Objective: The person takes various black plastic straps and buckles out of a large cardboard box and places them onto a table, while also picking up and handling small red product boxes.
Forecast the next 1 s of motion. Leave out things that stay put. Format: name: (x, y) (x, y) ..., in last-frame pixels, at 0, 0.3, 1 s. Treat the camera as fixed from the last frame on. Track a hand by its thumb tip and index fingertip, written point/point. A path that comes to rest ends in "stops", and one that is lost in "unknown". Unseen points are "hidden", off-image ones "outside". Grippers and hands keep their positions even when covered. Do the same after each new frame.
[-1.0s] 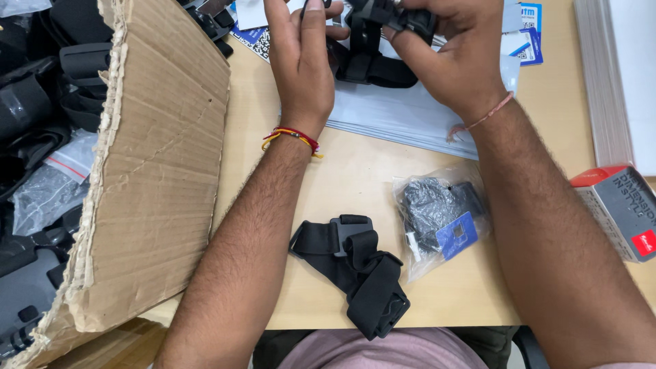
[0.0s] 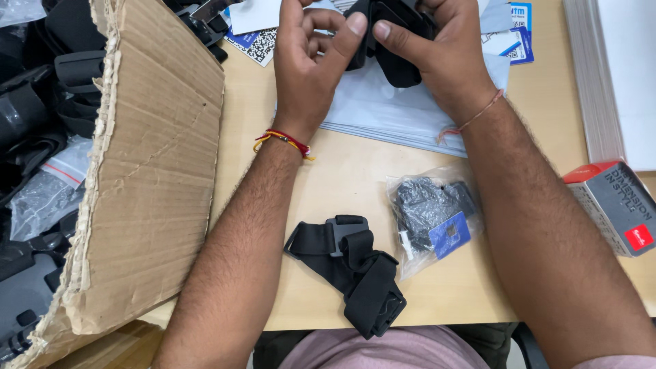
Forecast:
black strap with plastic mount: (387, 37) (389, 32) (372, 39)
left hand: (355, 27)/outside (386, 53)/outside (366, 25)/(344, 14)
right hand: (379, 31)/(389, 15) (397, 9)/(394, 6) (367, 41)/(376, 9)

